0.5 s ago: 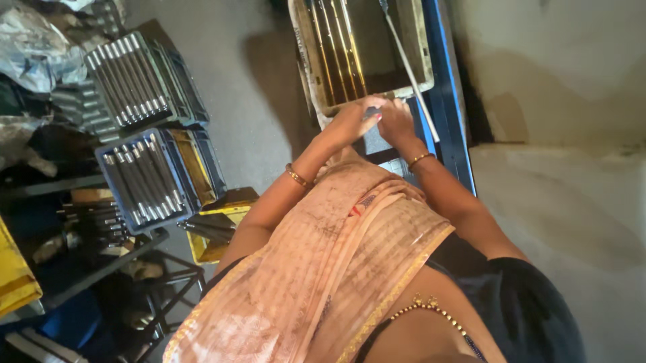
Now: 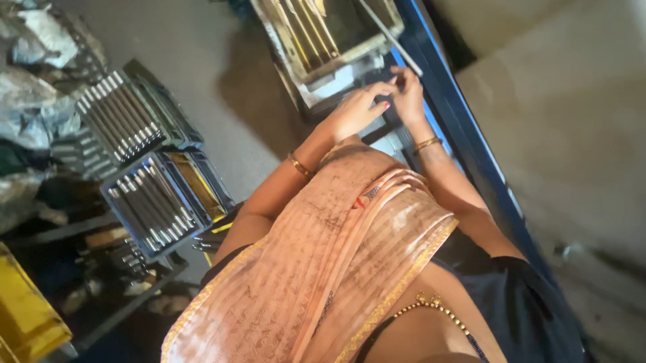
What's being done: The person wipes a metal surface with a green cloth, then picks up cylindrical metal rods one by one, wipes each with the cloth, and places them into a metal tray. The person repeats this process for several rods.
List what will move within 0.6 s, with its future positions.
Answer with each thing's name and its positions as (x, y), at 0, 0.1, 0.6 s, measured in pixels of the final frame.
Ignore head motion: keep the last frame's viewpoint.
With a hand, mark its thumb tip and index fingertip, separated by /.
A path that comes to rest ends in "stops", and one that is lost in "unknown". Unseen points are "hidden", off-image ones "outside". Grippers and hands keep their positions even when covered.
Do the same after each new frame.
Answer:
left hand: (385, 108)/(390, 92) (396, 120)/(403, 104) (494, 196)/(510, 190)
right hand: (390, 82)/(393, 65) (405, 82)/(412, 67) (566, 199)/(577, 195)

